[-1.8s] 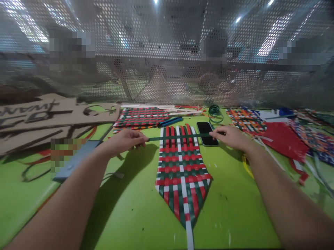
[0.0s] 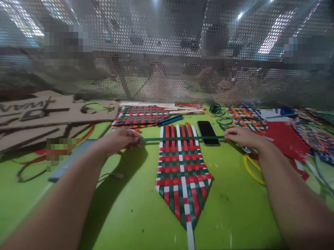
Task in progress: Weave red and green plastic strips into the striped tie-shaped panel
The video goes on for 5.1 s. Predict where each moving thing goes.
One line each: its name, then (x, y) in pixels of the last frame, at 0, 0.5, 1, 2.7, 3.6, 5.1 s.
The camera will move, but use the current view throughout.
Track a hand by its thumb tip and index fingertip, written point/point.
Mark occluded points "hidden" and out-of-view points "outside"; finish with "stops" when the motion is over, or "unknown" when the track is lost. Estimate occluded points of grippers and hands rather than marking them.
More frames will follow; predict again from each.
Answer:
green plastic strip: (182, 138) (181, 137) (203, 128) (209, 136) (188, 120) (189, 133)
scissors with red and yellow handles: (252, 167) (252, 167) (252, 167) (257, 174) (258, 161) (257, 154)
left hand: (141, 141)/(142, 141) (144, 128)/(144, 127) (201, 130)/(202, 128) (218, 135)/(215, 144) (194, 114)/(192, 117) (161, 141)/(156, 147)
right hand: (224, 138)/(227, 142) (221, 136)/(221, 139) (213, 137)/(210, 139) (265, 179)/(240, 166) (256, 164)/(250, 152) (212, 127)/(214, 127)

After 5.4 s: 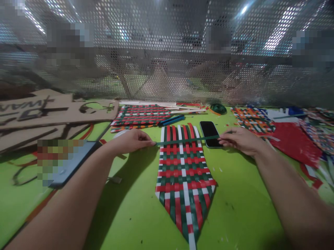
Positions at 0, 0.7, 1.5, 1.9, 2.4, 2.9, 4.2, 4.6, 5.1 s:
green plastic strip: (188, 140) (188, 141) (197, 154) (206, 158) (213, 151) (213, 162) (208, 166) (209, 167) (206, 165)
left hand: (156, 145)/(150, 148) (153, 143)/(149, 145) (177, 148)/(177, 152) (188, 154)/(191, 154) (185, 159)/(194, 153) (191, 170)/(199, 155) (187, 159)/(197, 151) (181, 146)/(188, 140) (184, 153)/(192, 146)
right hand: (220, 137)/(222, 136) (220, 141)/(226, 140) (207, 161)/(201, 146) (199, 166)/(193, 161) (214, 138)/(217, 145) (207, 142)/(207, 147) (206, 143)/(202, 143) (207, 142)/(203, 143) (207, 140)/(204, 142)

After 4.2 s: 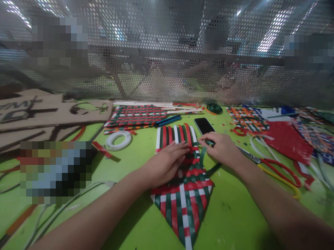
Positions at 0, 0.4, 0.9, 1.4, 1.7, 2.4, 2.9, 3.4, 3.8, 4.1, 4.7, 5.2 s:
green plastic strip: (205, 167) (205, 167) (203, 165) (200, 161) (199, 158) (198, 154) (196, 154) (191, 149) (189, 149) (189, 148) (192, 148) (188, 148)
left hand: (183, 160)/(194, 152) (177, 147)/(184, 141) (180, 154)/(188, 147) (188, 168)/(195, 153) unknown
right hand: (202, 143)/(199, 143) (203, 142)/(200, 143) (203, 140)/(201, 142) (201, 145)/(197, 143) (202, 145)/(198, 145) (199, 146)/(195, 147) (201, 144)/(197, 144) (194, 143)/(193, 142) (193, 140)/(192, 139) (193, 139)/(192, 140) (195, 143)/(192, 143) (194, 143)/(191, 139)

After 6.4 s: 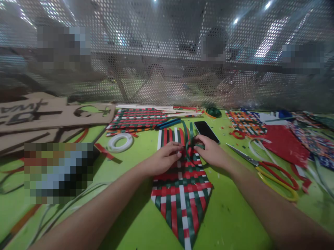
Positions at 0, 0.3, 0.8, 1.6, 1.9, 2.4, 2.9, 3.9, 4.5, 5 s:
green plastic strip: (190, 150) (211, 172) (228, 137) (218, 136) (218, 136) (218, 137) (218, 137) (219, 137) (221, 143) (220, 143)
left hand: (182, 154)/(187, 153) (182, 151)/(184, 151) (184, 155)/(185, 154) (178, 141)/(183, 143) (175, 140)/(181, 141) (185, 148)/(187, 145) (180, 150)/(185, 146) (174, 153)/(185, 153) (169, 152)/(177, 153) (171, 152)/(181, 148)
right hand: (196, 147)/(191, 143) (204, 143)/(203, 144) (195, 147)/(188, 142) (186, 147)/(184, 148) (186, 147)/(184, 148) (187, 147)/(184, 148) (187, 146)/(185, 148) (186, 146)/(183, 146) (184, 150)/(177, 145) (182, 149)/(178, 148)

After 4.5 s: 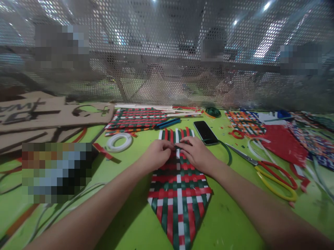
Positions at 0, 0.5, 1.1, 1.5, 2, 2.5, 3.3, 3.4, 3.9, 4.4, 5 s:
green plastic strip: (220, 142) (219, 142) (216, 141) (217, 140) (217, 140) (217, 140) (217, 140) (216, 140) (214, 142) stops
left hand: (168, 152)/(176, 153) (170, 152)/(180, 148) (176, 146)/(177, 144) (174, 145)/(173, 147) (171, 144)/(172, 150) (175, 151)/(174, 155) (173, 149)/(174, 151) (173, 149)/(174, 153) (167, 146)/(166, 153) (166, 141)/(169, 142) (170, 148)/(169, 146)

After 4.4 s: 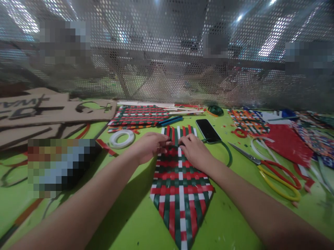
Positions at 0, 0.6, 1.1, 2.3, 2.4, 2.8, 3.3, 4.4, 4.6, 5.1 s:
green plastic strip: (216, 140) (215, 140) (215, 141) (212, 142) (212, 142) (212, 142) (211, 142) (182, 148) (182, 148) (184, 148)
left hand: (169, 139)/(172, 140) (172, 145)/(171, 143) (168, 148)/(170, 148) (167, 142)/(162, 147) (168, 142)/(161, 147) (164, 145)/(158, 148) (163, 147)/(162, 147) (163, 146)/(157, 149) (159, 149)/(157, 150) (181, 167)/(179, 146)
right hand: (182, 147)/(180, 145) (182, 147)/(180, 145) (182, 147)/(180, 145) (182, 147)/(180, 144) (182, 147)/(180, 145) (182, 147)/(180, 145) (182, 147)/(181, 144) (191, 153)/(195, 143) (192, 153)/(194, 144) (192, 153)/(192, 145)

